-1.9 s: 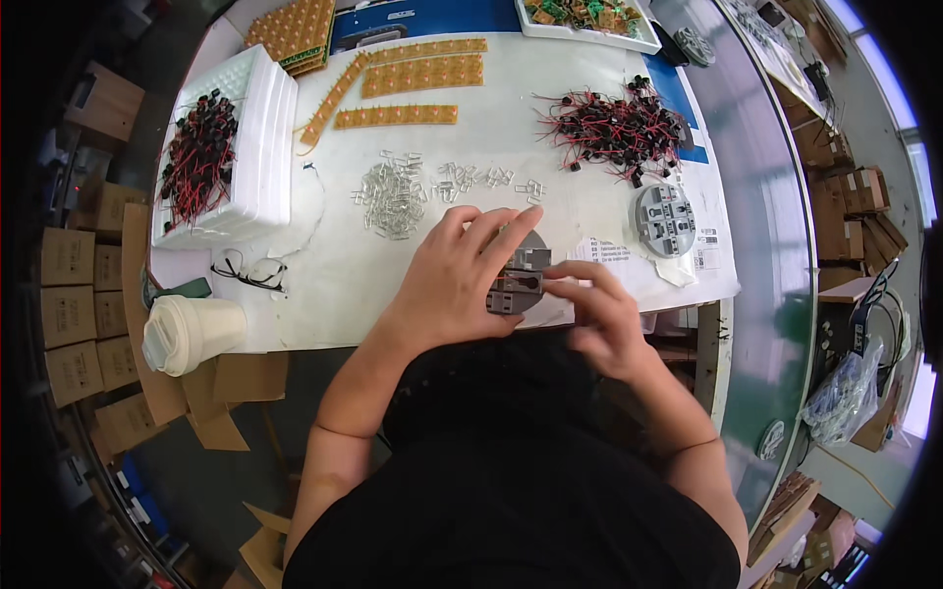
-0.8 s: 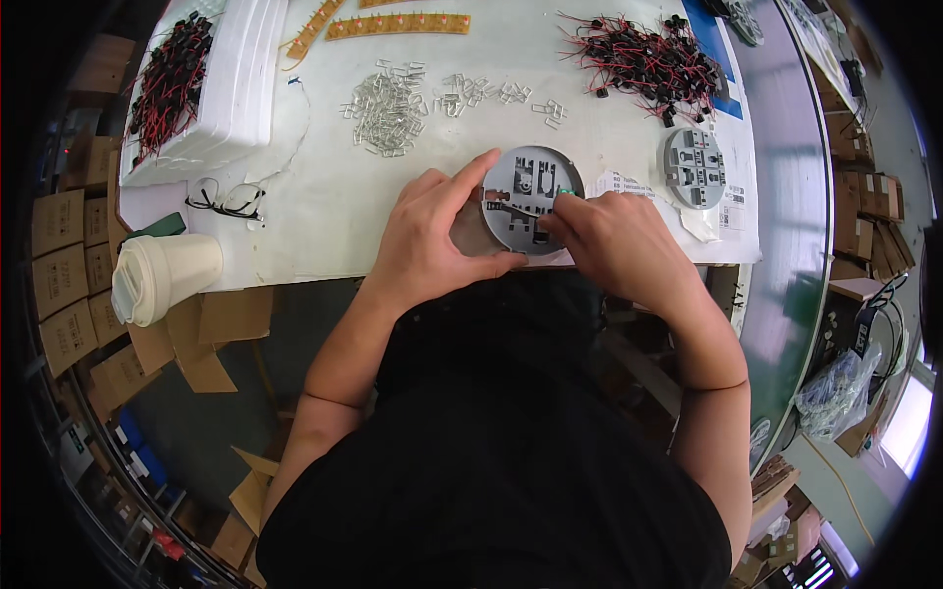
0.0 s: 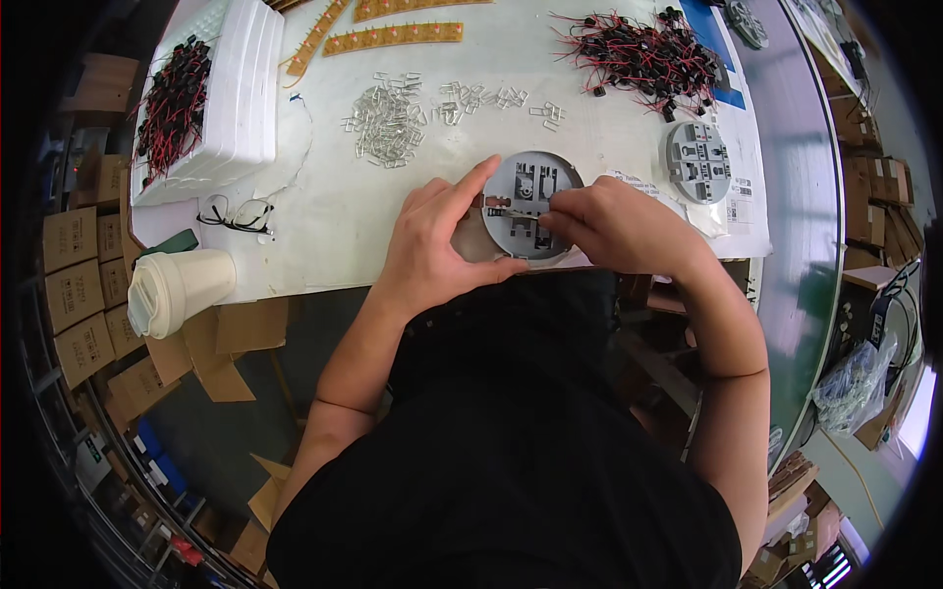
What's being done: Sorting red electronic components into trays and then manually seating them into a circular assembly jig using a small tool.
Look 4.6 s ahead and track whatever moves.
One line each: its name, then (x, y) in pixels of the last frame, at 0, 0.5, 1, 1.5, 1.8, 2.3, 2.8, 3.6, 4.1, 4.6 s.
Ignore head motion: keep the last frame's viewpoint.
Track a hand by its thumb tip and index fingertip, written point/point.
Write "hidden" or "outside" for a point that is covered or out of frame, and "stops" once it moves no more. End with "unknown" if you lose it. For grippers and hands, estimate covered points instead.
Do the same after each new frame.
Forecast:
round gray plastic housing: (532, 205) (533, 207) (534, 208) (534, 207) (534, 209) (519, 215) (874, 153) (849, 279) stops
round gray plastic housing: (746, 24) (746, 24) (746, 24) (746, 24) (746, 24) (746, 24) (746, 24) (788, 60) (470, 219) (493, 209)
slim metal hand tool: (525, 215) (515, 214) (516, 221) (516, 219) (524, 218) hidden hidden (772, 80) (566, 95) (547, 92)
small green plastic cap: hidden hidden hidden hidden hidden hidden hidden (510, 212) (455, 181) (461, 166)
left hand: (514, 265)/(498, 158) (513, 266)/(502, 160) (520, 268)/(505, 160) (521, 267)/(503, 160) (519, 270)/(502, 162) (485, 264)/(467, 198) (450, 213)/(451, 192) (498, 248)/(500, 209) (497, 262)/(499, 167) (508, 259)/(499, 158)
right hand: (549, 224)/(569, 229) (539, 226)/(559, 234) (540, 231)/(567, 238) (539, 230)/(569, 238) (551, 230)/(581, 238) (529, 277)/(525, 239) (824, 131)/(836, 127) (742, 90)/(746, 84) (562, 136)/(561, 123) (559, 130)/(562, 119)

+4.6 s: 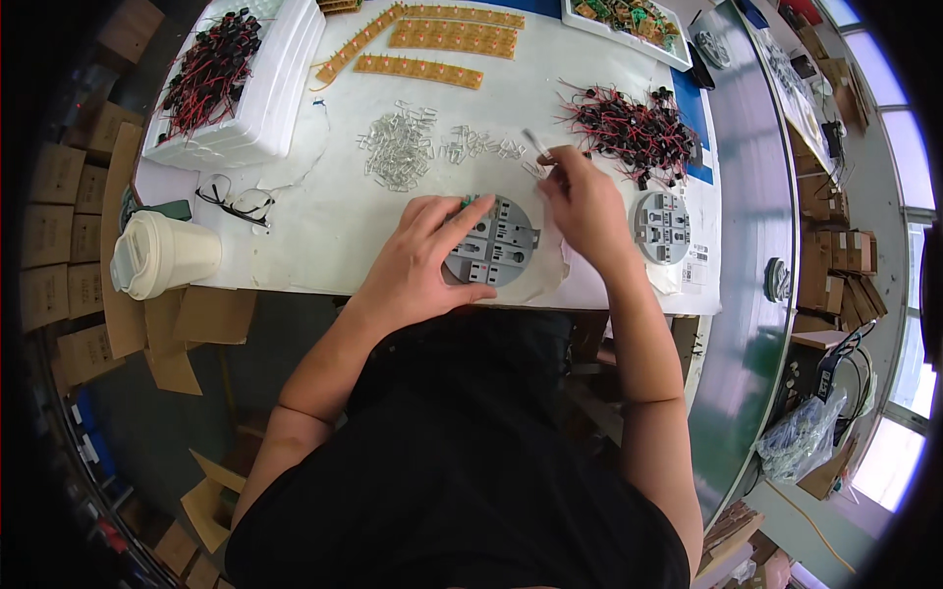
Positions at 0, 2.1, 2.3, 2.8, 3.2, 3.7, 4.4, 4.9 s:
slim metal hand tool: (539, 149) (527, 250) (525, 250) (515, 254) (514, 252) (578, 190) (621, 175) (595, 274)
small green plastic cap: (470, 200) (555, 139) (555, 139) (551, 129) (519, 210) (515, 213) (512, 204) (512, 204)
black component with red wires: hidden hidden hidden hidden hidden hidden (608, 186) (547, 245)
left hand: (481, 293)/(491, 201) (465, 199)/(475, 176) (466, 173)/(477, 155) (524, 130)/(538, 112) (482, 222)/(495, 194) (494, 236)/(504, 198) (523, 234)/(529, 161) (522, 256)/(530, 231)
right hand: (544, 184)/(548, 175) (538, 253)/(537, 226) (538, 253)/(537, 228) (529, 251)/(533, 233) (527, 250)/(533, 233) (557, 202)/(565, 187) (608, 192)/(616, 168) (545, 251)/(558, 226)

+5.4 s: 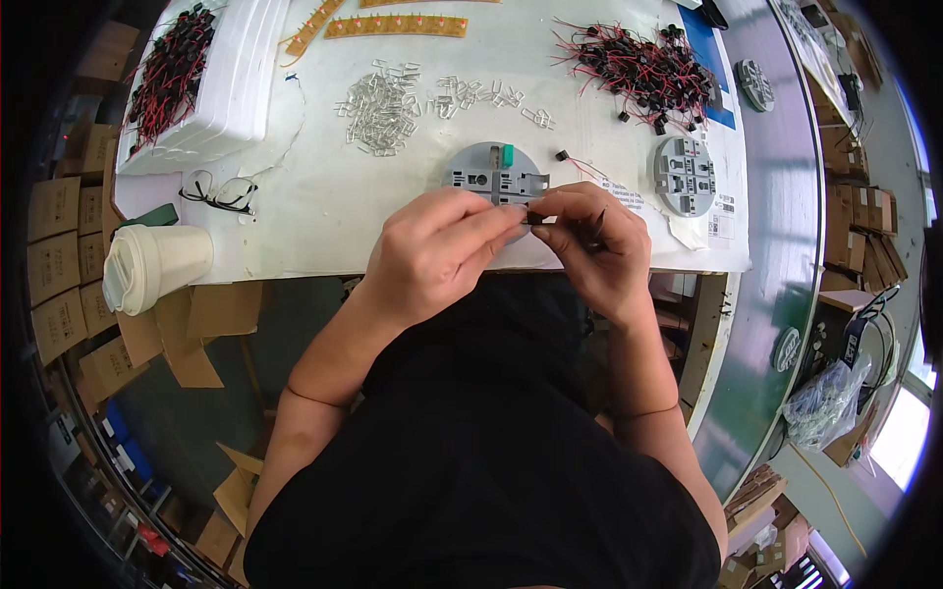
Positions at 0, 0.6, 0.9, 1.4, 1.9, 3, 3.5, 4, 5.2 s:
slim metal hand tool: (598, 228) (505, 196) (484, 220) (566, 225) (666, 236) (504, 213) (501, 213) (498, 213) (494, 209)
small green plastic cap: (507, 155) (507, 155) (507, 155) (507, 155) (515, 135) hidden hidden hidden hidden
black component with red wires: (533, 218) (535, 210) (533, 208) (531, 204) (528, 199) hidden hidden hidden hidden
left hand: (501, 219)/(506, 208) (485, 209)/(472, 204) (475, 210)/(474, 202) (476, 230)/(471, 184) (500, 249)/(536, 144) (496, 260)/(472, 145) (503, 258)/(477, 147) (505, 260)/(479, 148) unknown
right hand: (535, 226)/(542, 207) (542, 217)/(541, 204) (533, 229)/(532, 222) (537, 251)/(526, 231) (588, 235)/(575, 222) (524, 225)/(557, 234) unknown

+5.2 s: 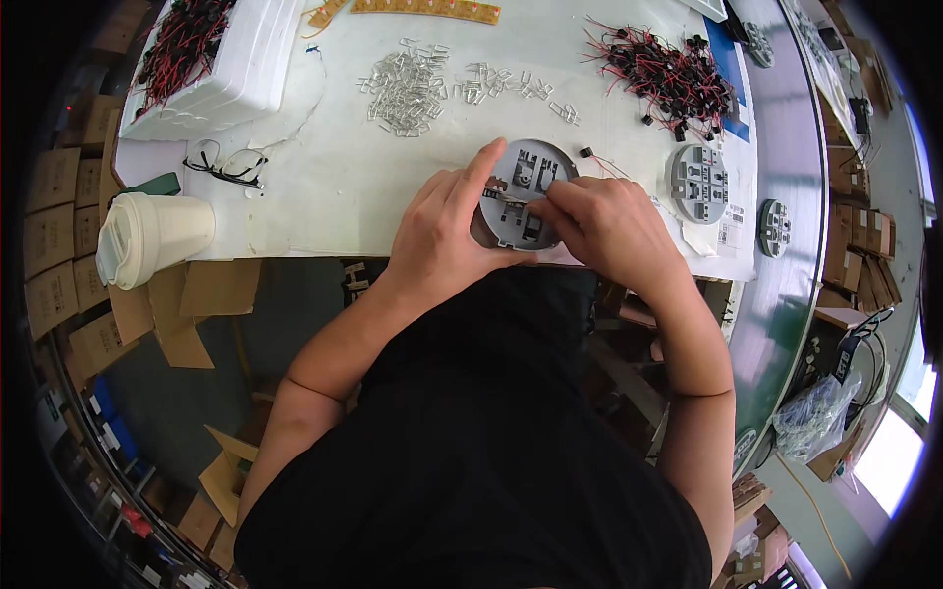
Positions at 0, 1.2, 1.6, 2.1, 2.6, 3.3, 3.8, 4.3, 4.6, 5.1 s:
round gray plastic housing: hidden (523, 191) (550, 198) (807, 191) (818, 250) stops
round gray plastic housing: (774, 228) (774, 228) (774, 228) (774, 228) (817, 303) (527, 206) (542, 193) (537, 185) stops
slim metal hand tool: (514, 200) (506, 199) (514, 219) (686, 259) (759, 283) (563, 80) (622, 74) (565, 94) (573, 113) (551, 187)
small green plastic cap: hidden hidden hidden (430, 170) (440, 188) (506, 169) (506, 149) stops
right hand: (540, 209)/(568, 212) (556, 223)/(562, 227) (518, 250)/(528, 220) (816, 187)/(817, 192) (740, 296)/(748, 302) (565, 128)/(567, 111) (600, 99)/(601, 92) (550, 146)/(563, 126) (557, 148)/(554, 112) (557, 202)/(542, 162)

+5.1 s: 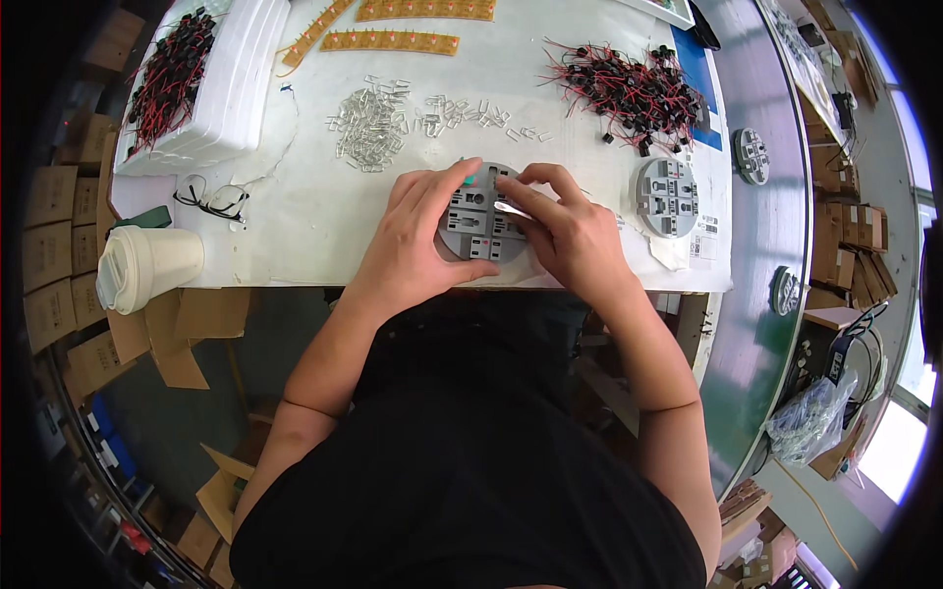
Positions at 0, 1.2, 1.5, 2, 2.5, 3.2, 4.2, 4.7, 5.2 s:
slim metal hand tool: (514, 211) (490, 256) (545, 217) (631, 167) (607, 215) (620, 227) (515, 241) (500, 246) hidden
small green plastic cap: (470, 180) (515, 182) (508, 181) (495, 192) stops
black component with red wires: (545, 176) (545, 176) (545, 176) (556, 185) (538, 213) (540, 226) hidden hidden hidden
left hand: (485, 265)/(478, 163) (502, 192)/(502, 175) (504, 192)/(509, 169) (521, 197)/(515, 141) (518, 221)/(519, 212) (524, 238)/(522, 236) (492, 230)/(484, 225) (482, 220)/(472, 216) (461, 258)/(489, 173)
right hand: (522, 225)/(504, 187) (521, 241)/(505, 205) (525, 228)/(525, 197) (556, 197)/(558, 168) (536, 223)/(534, 203) (538, 238)/(543, 215) (534, 255)/(528, 248) (533, 270)/(528, 256) (532, 271)/(522, 239)

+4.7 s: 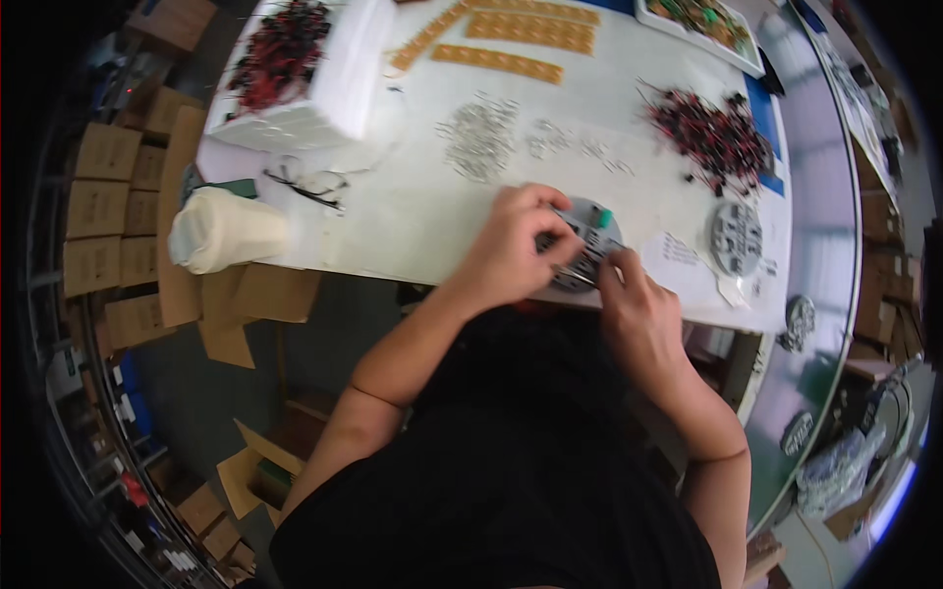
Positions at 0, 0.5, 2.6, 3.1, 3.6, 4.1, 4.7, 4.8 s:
round gray plastic housing: (579, 246) (576, 247) (592, 229) (593, 233) (593, 231) (596, 228) (830, 290) (834, 298)
slim metal hand tool: (586, 269) hidden (582, 235) (580, 236) (576, 230) (619, 228) (844, 316) (853, 337)
small green plastic cap: (604, 219) (604, 219) hidden hidden hidden hidden (569, 214) (573, 215)
left hand: (572, 243)/(563, 238) (551, 276)/(589, 200) (575, 282)/(569, 182) (578, 283)/(572, 180) (579, 284)/(571, 180) (555, 265)/(563, 187) (537, 207)/(547, 190) (538, 210)/(550, 193)
right hand: (613, 295)/(610, 281) (611, 296)/(606, 265) (605, 250)/(627, 265) (599, 247)/(618, 258) (608, 250)/(622, 256) (602, 268)/(621, 254) (840, 303)/(841, 319) (849, 326)/(845, 342)

